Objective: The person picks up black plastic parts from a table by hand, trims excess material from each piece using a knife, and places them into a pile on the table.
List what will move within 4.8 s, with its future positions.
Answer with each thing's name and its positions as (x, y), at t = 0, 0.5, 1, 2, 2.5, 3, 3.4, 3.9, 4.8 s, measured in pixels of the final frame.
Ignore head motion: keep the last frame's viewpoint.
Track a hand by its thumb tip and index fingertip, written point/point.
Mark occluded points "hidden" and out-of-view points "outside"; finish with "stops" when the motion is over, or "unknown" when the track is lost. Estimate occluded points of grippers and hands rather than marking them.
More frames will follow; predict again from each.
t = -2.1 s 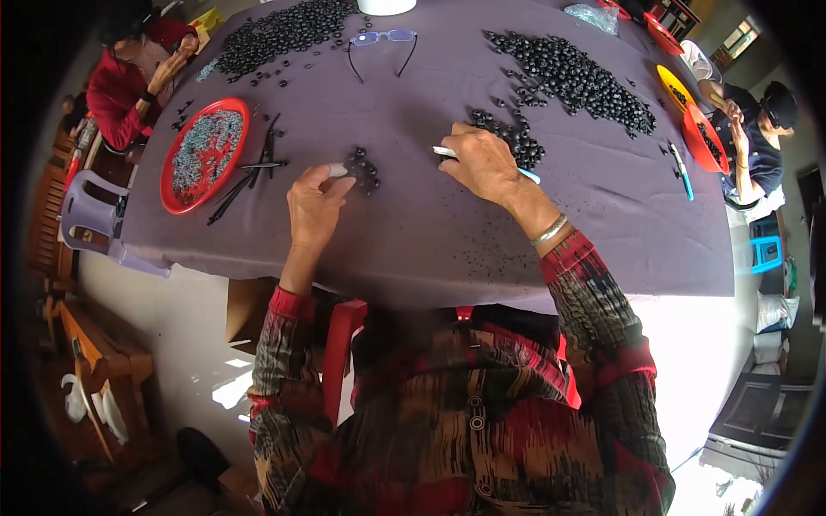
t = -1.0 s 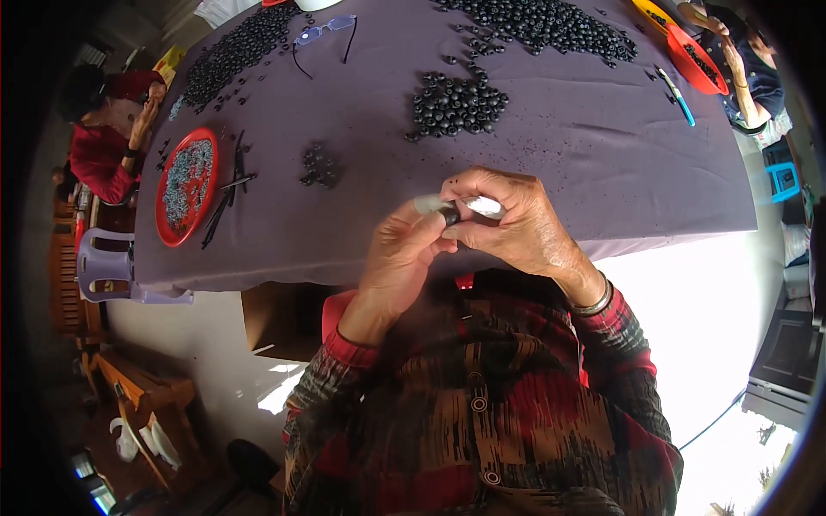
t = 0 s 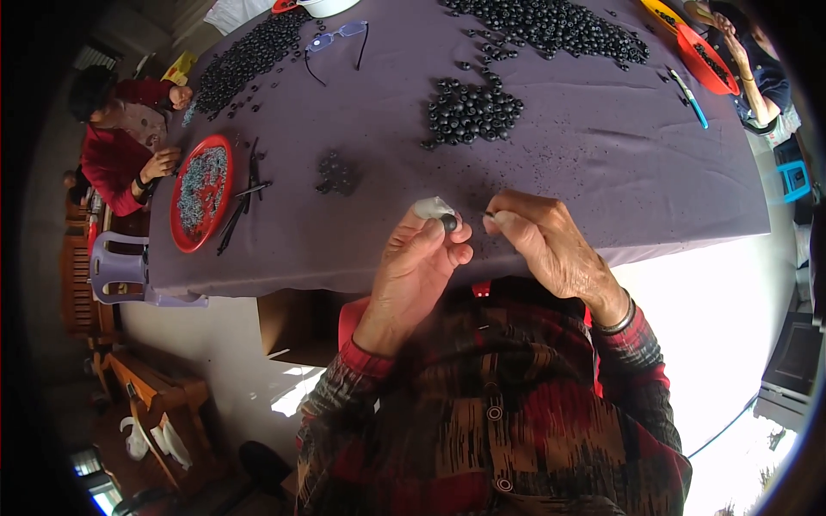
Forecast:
craft knife with white and blue handle: (506, 221) (511, 236) (514, 237) (522, 222) (507, 238) (500, 216) (451, 134) (446, 163) (498, 229)
small round black plastic part: (448, 223) (452, 229) (456, 228) (483, 248) (476, 242) (471, 241) (346, 196) stops
small round black plastic part: hidden hidden hidden hidden hidden hidden (430, 142) (428, 167) (464, 234)
left hand: (435, 225)/(443, 211) (436, 227)/(449, 214) (438, 227)/(451, 212) (468, 245)/(476, 230) (463, 240)/(473, 221) (461, 239)/(467, 222) (350, 194)/(345, 187) (337, 197)/(332, 191) (453, 231)/(462, 214)
right hand: (499, 227)/(497, 222) (472, 252)/(481, 235) (474, 248)/(483, 236) (481, 226)/(487, 217) (476, 256)/(474, 241) (470, 217)/(470, 232) (443, 148)/(449, 138) (434, 175)/(434, 160) (471, 239)/(462, 217)

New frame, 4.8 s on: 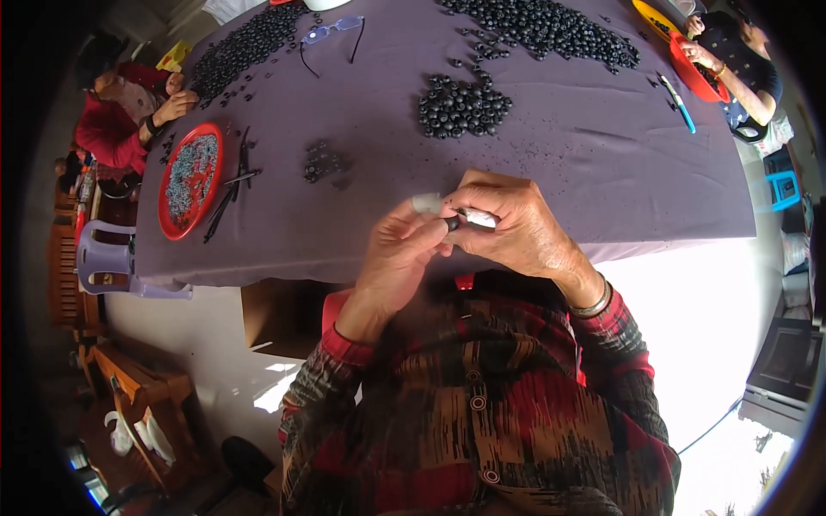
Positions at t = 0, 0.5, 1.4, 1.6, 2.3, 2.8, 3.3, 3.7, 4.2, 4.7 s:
craft knife with white and blue handle: (485, 219) (496, 217) (505, 228) (507, 227) (503, 228) (506, 214) (497, 212) (500, 218) (497, 223) (492, 218)
left hand: (440, 220)/(450, 204) (446, 226)/(463, 209) (434, 219)/(447, 209) (437, 221)/(450, 210) (440, 227)/(448, 222) (441, 224)/(450, 216) (449, 225)/(461, 215) (445, 221)/(452, 207) (452, 230)/(462, 210) (444, 224)/(453, 205)
right hand: (458, 228)/(450, 206) (459, 235)/(454, 222) (471, 239)/(469, 228) (470, 239)/(469, 227) (460, 237)/(459, 223) (476, 226)/(479, 210) (463, 214)/(459, 224) (468, 222)/(462, 214) (457, 243)/(456, 240) (456, 223)/(449, 226)

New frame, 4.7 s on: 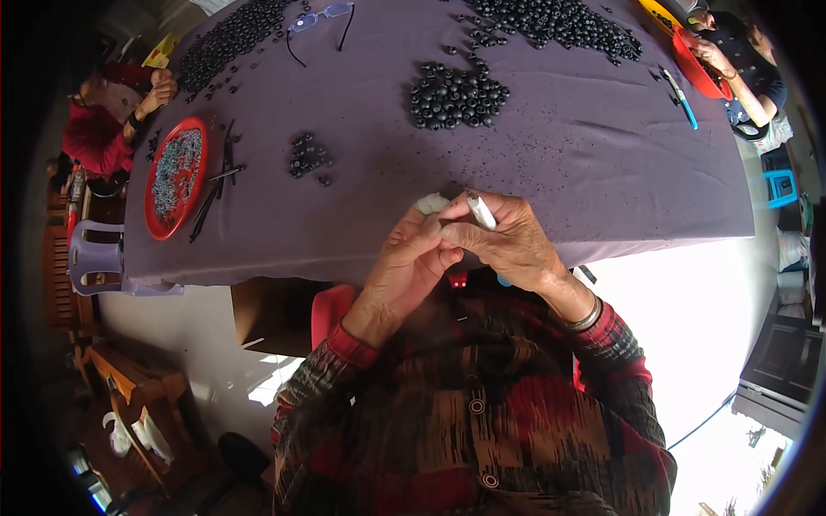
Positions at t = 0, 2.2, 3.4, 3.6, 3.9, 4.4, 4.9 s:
craft knife with white and blue handle: (485, 218) (492, 235) (468, 131) (444, 122) (448, 123) (464, 145) (498, 198)
small round black plastic part: hidden hidden hidden hidden (420, 126) (431, 174) (443, 211)
left hand: (434, 225)/(443, 203) (427, 226)/(435, 209) (323, 189)/(319, 182) (312, 176)/(304, 170) (334, 181)/(327, 169) (433, 184)/(426, 163) (433, 222)/(436, 197)
right hand: (447, 224)/(439, 226) (452, 231)/(467, 226) (457, 142)/(460, 127) (440, 134)/(435, 118) (431, 136)/(436, 120) (433, 166)/(433, 160) (457, 217)/(453, 201)

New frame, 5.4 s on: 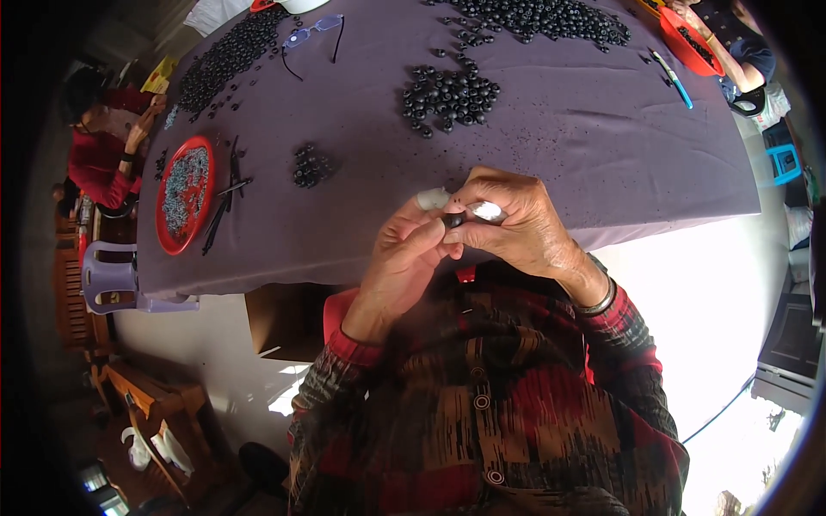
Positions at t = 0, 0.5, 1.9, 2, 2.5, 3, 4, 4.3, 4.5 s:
craft knife with white and blue handle: (489, 212) (490, 207) (501, 224) (502, 225) (503, 223) (497, 201) (483, 206) (483, 216) (486, 203)
left hand: (440, 220)/(451, 200) (445, 226)/(451, 214) (425, 214)/(433, 207) (426, 215)/(434, 207) (428, 217)/(436, 210) (431, 215)/(437, 205) (441, 219)/(449, 204) (437, 218)/(445, 200) (438, 212)/(446, 195)
right hand: (455, 233)/(450, 210) (453, 234)/(455, 228) (464, 232)/(465, 224) (466, 230)/(465, 222) (464, 229)/(464, 219) (474, 210)/(475, 196) (452, 208)/(446, 221) (445, 219)/(436, 214) (450, 213)/(443, 203)

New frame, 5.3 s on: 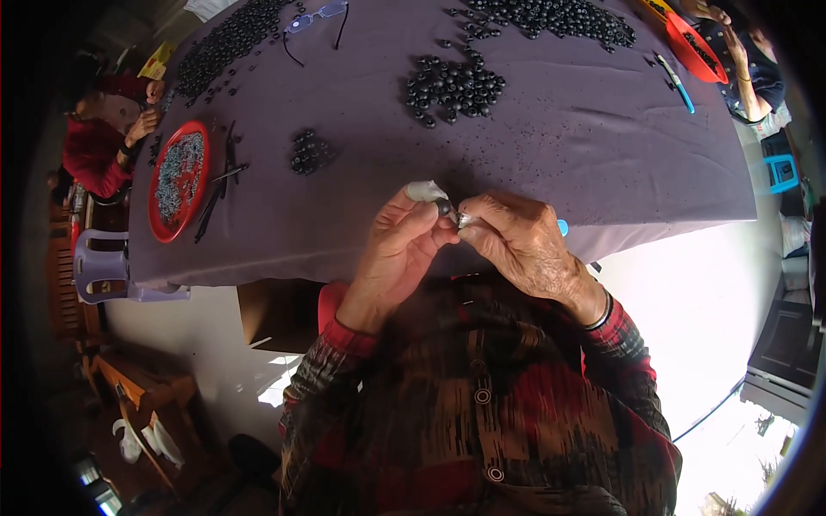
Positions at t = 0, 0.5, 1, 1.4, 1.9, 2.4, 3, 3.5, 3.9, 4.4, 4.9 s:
craft knife with white and blue handle: (503, 224) (503, 225) (509, 224) (508, 223) (505, 221) (487, 226) (480, 244) (489, 211) (485, 219) (487, 219) (507, 229)
small round black plastic part: (444, 208) (445, 212) (447, 208) (450, 212) (454, 211) (450, 206) (438, 202) (454, 209) (458, 216) stops
left hand: (427, 205)/(436, 191) (429, 209)/(440, 198) (432, 209)/(441, 194) (432, 211)/(441, 195) (443, 214)/(450, 202) (439, 207)/(443, 196) (427, 205)/(429, 195) (442, 212)/(451, 198) (442, 223)/(442, 205) stops
right hand: (470, 226)/(469, 217) (464, 228)/(466, 219) (473, 229)/(467, 208) (471, 230)/(466, 210) (469, 214)/(464, 205) (462, 224)/(458, 198) (456, 234)/(455, 208) (480, 217)/(481, 214) (465, 229)/(482, 221) stops

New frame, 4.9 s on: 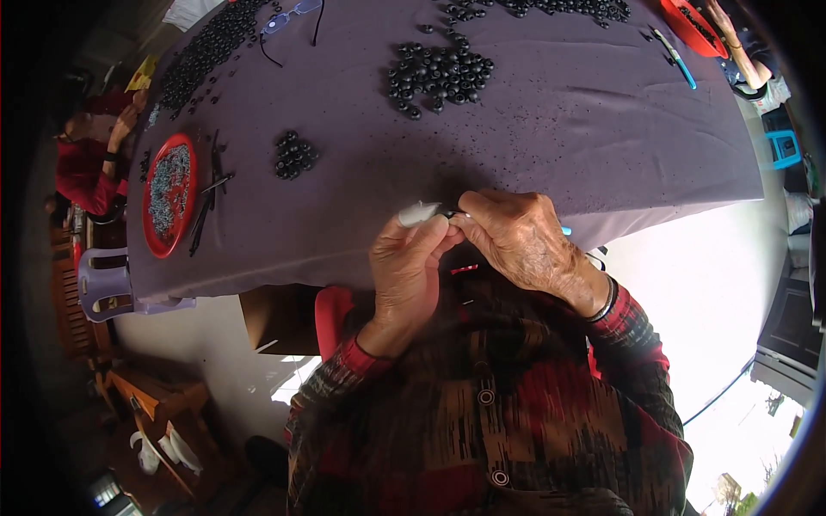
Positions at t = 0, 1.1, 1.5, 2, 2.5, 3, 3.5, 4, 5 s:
craft knife with white and blue handle: (503, 223) (483, 216) (499, 216) (497, 221) (503, 207) (432, 104) (439, 139) (480, 182) (498, 182)
small round black plastic part: (447, 213) (451, 215) (451, 215) (449, 213) (306, 168) hidden hidden hidden hidden
small round black plastic part: hidden hidden hidden hidden hidden (414, 114) (422, 148) (453, 184) (437, 197)
left hand: (433, 221)/(435, 209) (436, 223)/(434, 208) (438, 223)/(435, 208) (438, 222)/(437, 210) (303, 173)/(300, 166) (302, 167)/(294, 159) (358, 161)/(345, 150) (442, 184)/(458, 183) (426, 202)/(432, 186)
right hand: (458, 226)/(478, 218) (460, 228)/(475, 214) (468, 220)/(483, 211) (462, 224)/(477, 215) (490, 206)/(512, 213) (425, 114)/(434, 102) (431, 154)/(430, 136) (472, 187)/(452, 168) (462, 197)/(466, 180)

